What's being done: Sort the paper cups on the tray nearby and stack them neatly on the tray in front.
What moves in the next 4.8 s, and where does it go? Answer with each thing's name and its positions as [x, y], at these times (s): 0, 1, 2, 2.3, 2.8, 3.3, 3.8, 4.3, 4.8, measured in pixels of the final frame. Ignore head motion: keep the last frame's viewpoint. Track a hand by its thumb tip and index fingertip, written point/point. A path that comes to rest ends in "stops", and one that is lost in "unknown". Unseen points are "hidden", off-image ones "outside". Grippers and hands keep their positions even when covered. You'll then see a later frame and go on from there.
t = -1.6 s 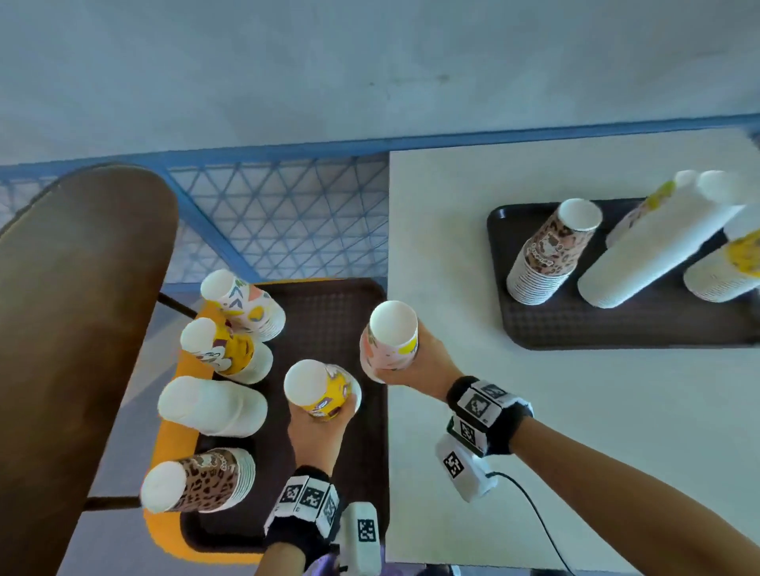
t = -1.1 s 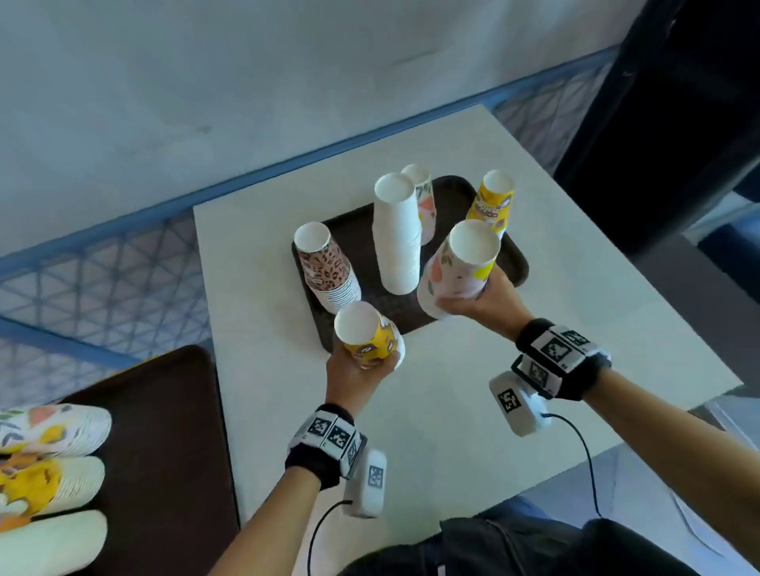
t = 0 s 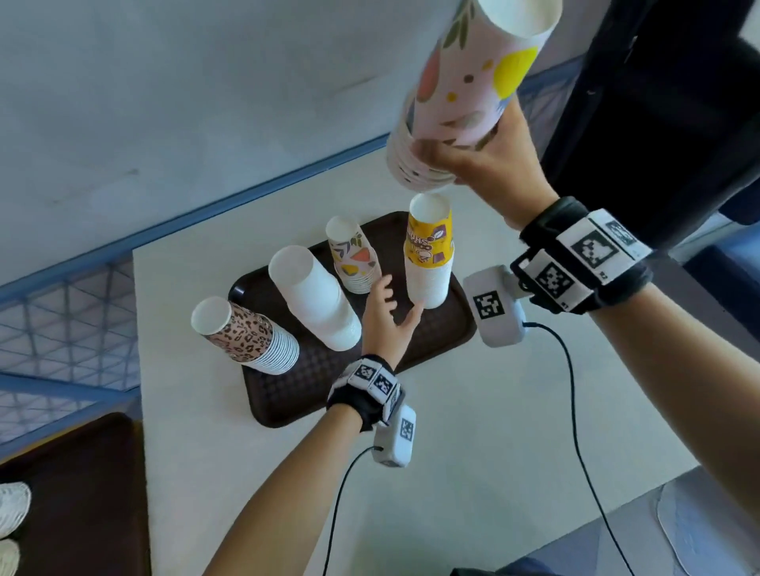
short stack of pink fruit-pattern cups: [465, 89] [337, 219] hidden hidden hidden hidden hidden hidden hidden
short stack of leopard-print cups: outside outside outside outside outside [49, 567] [42, 575] [70, 416] [174, 298]
short stack of white cups: outside outside outside outside [66, 537] [122, 475] [125, 480] [180, 295] [307, 184]
left hand: [422, 307]/[392, 279] [368, 477]/[363, 427] outside outside outside outside outside [93, 438]/[54, 411] [208, 314]/[158, 289]
right hand: [413, 144]/[453, 98] [317, 227]/[366, 181] outside outside outside [36, 564]/[67, 480] [30, 570]/[67, 488] [83, 404]/[130, 328] [227, 262]/[285, 195]

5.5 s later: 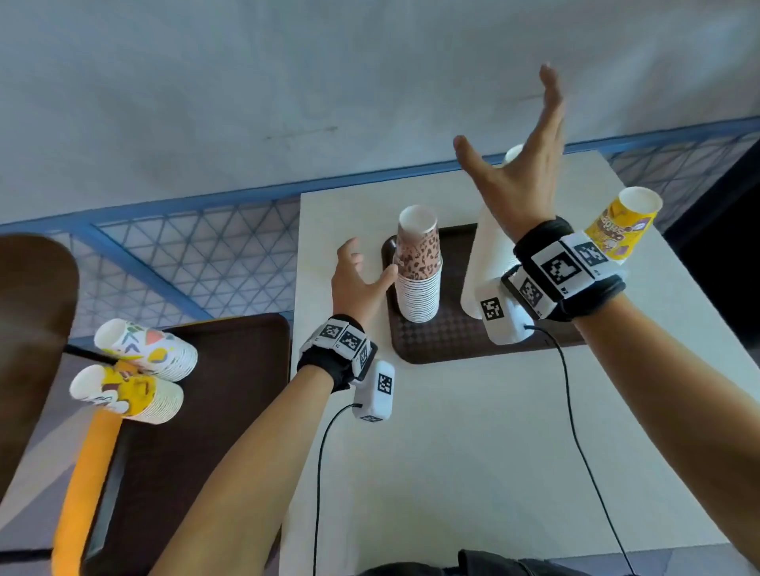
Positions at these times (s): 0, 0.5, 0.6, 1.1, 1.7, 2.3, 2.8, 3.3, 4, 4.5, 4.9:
short stack of yellow cartoon cups: [127, 393] [127, 393] [127, 393] [122, 395] [158, 415] [177, 418] [243, 387] [448, 338] [502, 326] [533, 294] [633, 181]
short stack of fruit-and-leaf pattern cups: [146, 349] [146, 349] [146, 349] [140, 344] [197, 361] [220, 373] [307, 347] [609, 253] [570, 114] [569, 166] hidden
left hand: [393, 267]/[357, 241] [148, 357]/[120, 344] [119, 373]/[85, 363] [120, 383]/[85, 373] [176, 412]/[140, 404] [194, 425]/[158, 415] [256, 412]/[245, 377] [478, 370]/[448, 333] [542, 348]/[497, 317] [577, 317]/[523, 284] [674, 216]/[609, 180]
right hand: [461, 135]/[537, 83] [158, 267]/[176, 232] [128, 289]/[147, 253] [113, 365]/[135, 319] [172, 376]/[204, 339] [199, 398]/[225, 357] [282, 380]/[304, 339] [562, 280]/[598, 242] [540, 139]/[566, 122] [595, 199]/[604, 180] [625, 395]/[648, 356]

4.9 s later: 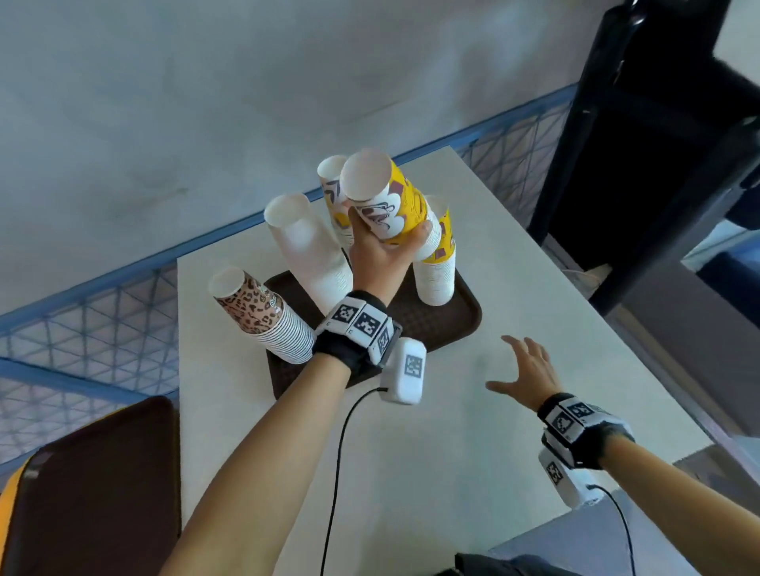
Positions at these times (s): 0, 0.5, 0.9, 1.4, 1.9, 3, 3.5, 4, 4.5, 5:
short stack of yellow cartoon cups: [389, 202] [417, 169] [427, 205] hidden hidden hidden hidden hidden hidden hidden
tall stack of leopard-print cups: [262, 316] [262, 316] [262, 316] [262, 316] [272, 316] [292, 336] stops
tall stack of white cups: [311, 255] [311, 255] [311, 255] [311, 255] [319, 272] [257, 242] [230, 237] [222, 232] stops
tall stack of yellow cartoon cups: [436, 264] [436, 264] [436, 264] [436, 264] [436, 264] [436, 264] [436, 264] [436, 264] [429, 230] [323, 268]
left hand: [430, 227]/[380, 202] [459, 188]/[400, 177] [412, 280]/[394, 263] [281, 370]/[279, 366] [235, 288]/[193, 258] [272, 320]/[249, 285] stops
right hand: [486, 384]/[503, 338] [505, 413]/[509, 365] [508, 411]/[511, 368] [398, 343]/[409, 318] [313, 286]/[334, 210] [236, 249]/[257, 209] [210, 247]/[230, 206] [352, 299]/[359, 296] [414, 273]/[447, 227] [328, 304]/[345, 259]

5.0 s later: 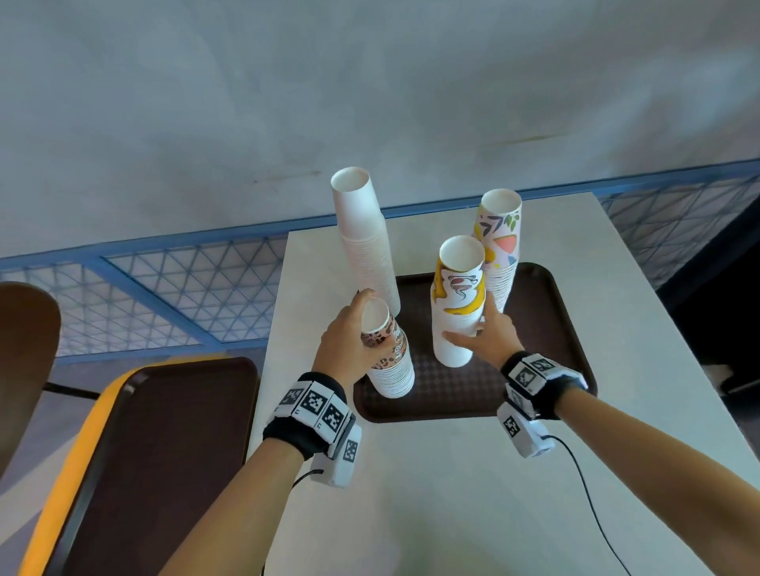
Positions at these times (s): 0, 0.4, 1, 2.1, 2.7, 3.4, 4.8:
tall stack of leopard-print cups: [386, 350] [384, 347] [386, 346] [555, 300] [539, 261] [532, 251] [533, 250]
tall stack of yellow cartoon cups: [457, 302] [424, 253] [420, 218] stops
tall stack of fruit-pattern cups: [498, 247] [498, 247] [498, 247] [498, 261] [484, 248] [474, 247] [481, 249]
left hand: [395, 341]/[377, 294] [394, 340]/[379, 297] [395, 338]/[379, 295] [516, 246]/[521, 179] [497, 234]/[500, 184] [489, 230]/[480, 189] [497, 230]/[487, 174]
right hand: [444, 336]/[470, 293] [414, 285]/[446, 254] [414, 287]/[449, 251] [543, 311]/[573, 275] [527, 267]/[556, 235] [521, 257]/[548, 227] [522, 263]/[556, 219]

